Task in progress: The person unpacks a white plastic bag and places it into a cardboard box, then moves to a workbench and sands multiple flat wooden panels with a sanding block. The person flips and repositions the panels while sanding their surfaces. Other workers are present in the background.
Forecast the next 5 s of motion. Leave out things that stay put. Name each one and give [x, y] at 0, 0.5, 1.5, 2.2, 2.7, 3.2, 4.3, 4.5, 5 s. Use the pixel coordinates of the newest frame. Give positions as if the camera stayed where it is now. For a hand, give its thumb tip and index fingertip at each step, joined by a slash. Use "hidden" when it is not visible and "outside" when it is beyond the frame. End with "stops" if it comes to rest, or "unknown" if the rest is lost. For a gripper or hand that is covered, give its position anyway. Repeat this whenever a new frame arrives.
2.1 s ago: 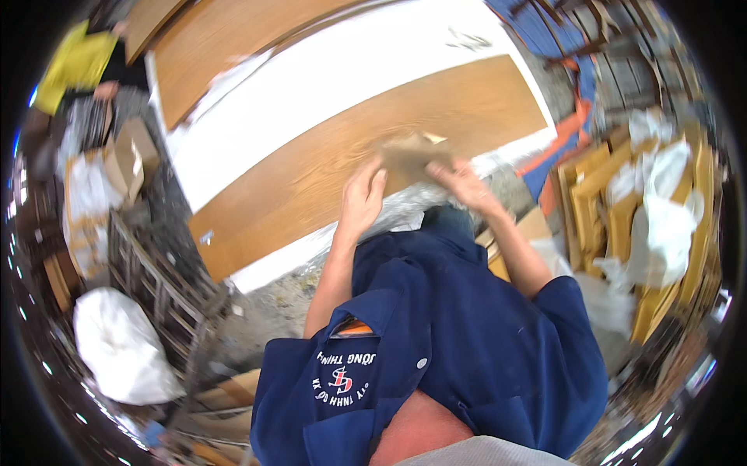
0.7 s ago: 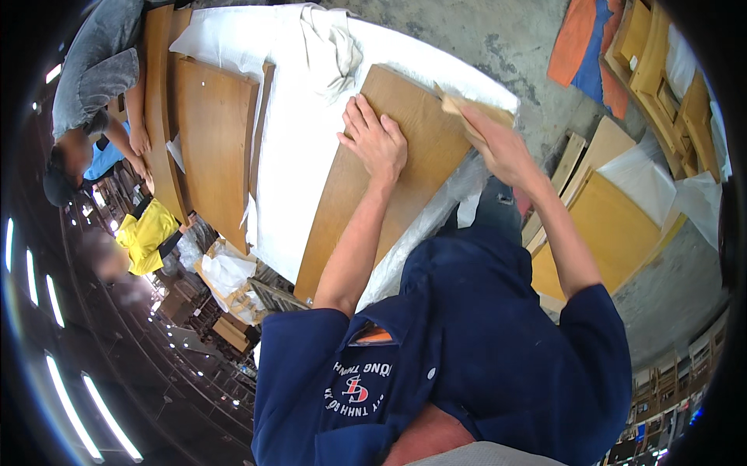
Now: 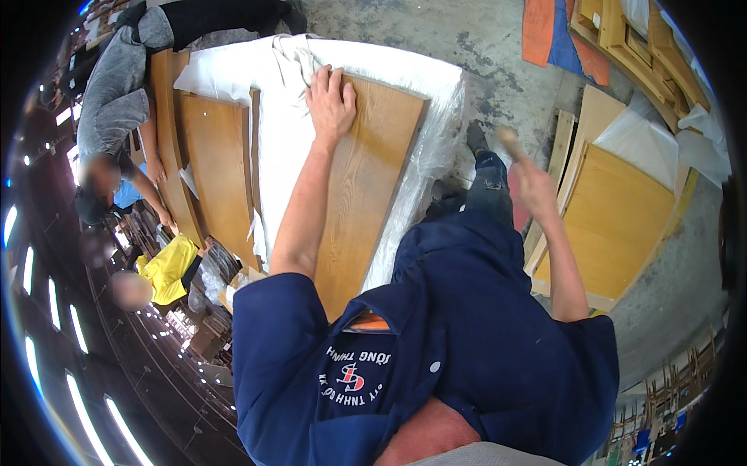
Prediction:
brown sandpaper sheet: [510, 143] [512, 114] [327, 85] [341, 245] [337, 217] [331, 338] [343, 374] [328, 363] [268, 314]
long narrow wooden panel: [364, 186] [363, 191] [340, 229] [338, 264] [336, 260] [331, 252] stops
left hand: [351, 87]/[340, 70] [398, 91]/[395, 84] [339, 247]/[326, 243] [338, 312]/[340, 311] [350, 304]/[344, 306] [343, 327]/[341, 315] [348, 365]/[347, 365] [335, 362]/[333, 357] [301, 330]/[302, 325]
right hand: [515, 163]/[514, 153] [519, 134]/[517, 127] [360, 82]/[344, 67] [379, 204]/[354, 201] [380, 166]/[352, 161] [334, 322]/[332, 315] [340, 358]/[341, 359] [326, 353]/[327, 351] [277, 295]/[280, 296]

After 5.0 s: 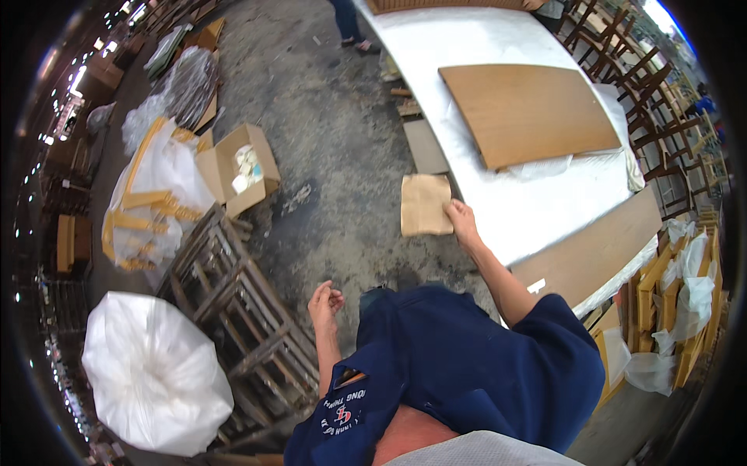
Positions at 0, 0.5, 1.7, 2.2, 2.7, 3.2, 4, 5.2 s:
brown sandpaper sheet: [426, 205] [402, 99] [530, 227] [534, 216] [537, 198] stops
left hand: [327, 286]/[331, 282] [312, 179]/[317, 179] [335, 123]/[338, 126] [373, 160]/[374, 166] [348, 168]/[351, 171] [332, 215]/[334, 220] [309, 146]/[314, 150] [304, 168]/[307, 172]
right hand: [443, 207]/[439, 214] [421, 115]/[417, 120] [540, 242]/[541, 253] [525, 219]/[542, 226] [474, 96]/[479, 87] [415, 101]/[417, 80] [415, 95]/[422, 72] [413, 91]/[422, 70]

